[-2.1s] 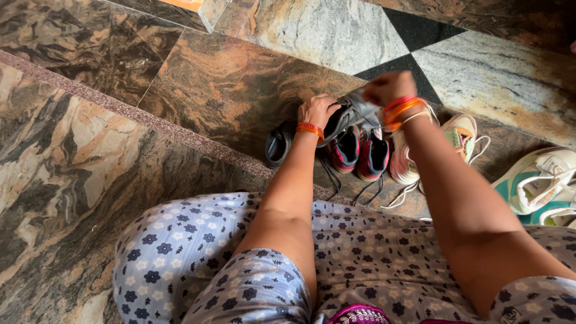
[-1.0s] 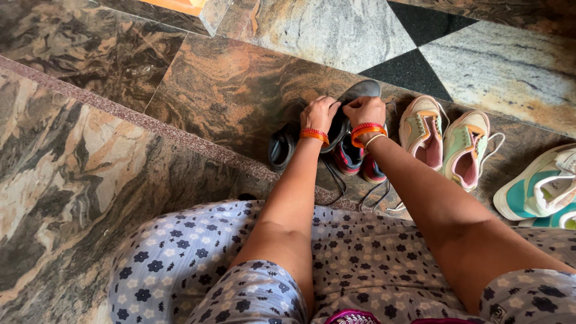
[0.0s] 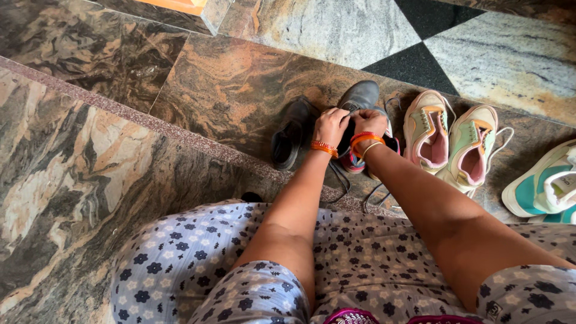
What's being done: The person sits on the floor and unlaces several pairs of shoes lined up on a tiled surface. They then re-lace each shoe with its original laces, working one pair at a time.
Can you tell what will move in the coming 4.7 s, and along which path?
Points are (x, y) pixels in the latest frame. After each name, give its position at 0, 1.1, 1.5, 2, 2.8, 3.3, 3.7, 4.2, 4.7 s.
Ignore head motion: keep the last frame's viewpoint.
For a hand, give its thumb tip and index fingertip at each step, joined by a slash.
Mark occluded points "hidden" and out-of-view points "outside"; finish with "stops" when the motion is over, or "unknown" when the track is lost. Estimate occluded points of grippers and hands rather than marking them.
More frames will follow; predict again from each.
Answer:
black leather shoe: (355, 108) (360, 107) (361, 104) (362, 104) (362, 113) (377, 127) (377, 125) (374, 128) (379, 128)
black shoelace: (354, 112) (356, 110) (357, 108) (360, 106) (363, 103) (370, 89) (373, 88) (374, 116) (376, 115)
left hand: (347, 116)/(347, 112) (350, 115)/(347, 112) (351, 111)/(349, 107) (354, 113)/(353, 105) (359, 114)/(358, 111) (359, 117)/(359, 114) (357, 120)/(362, 110) (354, 120)/(365, 110) (362, 120)/(364, 108)
right hand: (355, 115)/(357, 114) (361, 112)/(363, 111) (361, 109)/(363, 106) (362, 107)/(369, 102) (362, 93)/(366, 92) (392, 10)/(382, 21) (386, 16)/(383, 23) (383, 118)/(379, 109) (380, 106)/(378, 105)

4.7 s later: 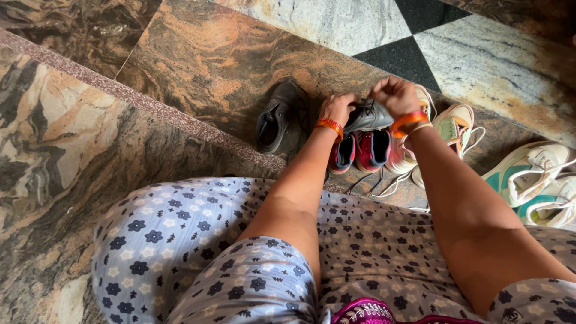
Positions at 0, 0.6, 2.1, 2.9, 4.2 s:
black leather shoe: (367, 116) (365, 116) (354, 116) stops
black shoelace: (369, 103) (373, 93) (363, 100) (362, 101) (353, 101)
right hand: (374, 94)/(373, 92) (407, 26)/(404, 26) (360, 106)/(364, 107) (359, 107)/(363, 108) (356, 97)/(357, 97)

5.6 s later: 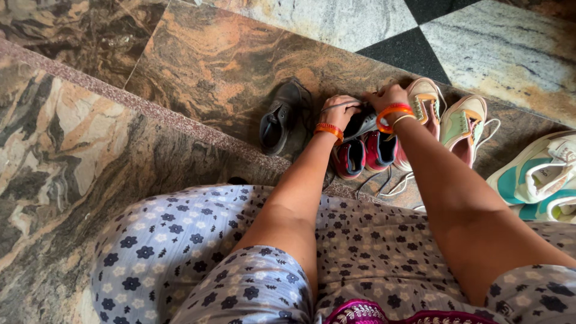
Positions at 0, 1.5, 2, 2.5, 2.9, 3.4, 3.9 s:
black leather shoe: (360, 121) (368, 135) (366, 121) stops
black shoelace: (353, 104) (388, 87) (371, 109) (364, 109) stops
left hand: (356, 109)/(356, 105) (343, 130)/(348, 123) (354, 110)/(352, 105) (350, 110)/(351, 103) (350, 109)/(350, 104) (352, 107)/(350, 101) (353, 109)/(351, 106)
right hand: (366, 94)/(379, 99) (395, 36)/(393, 31) (367, 86)/(364, 83) (366, 102)/(363, 97) (362, 106)/(360, 100) stops

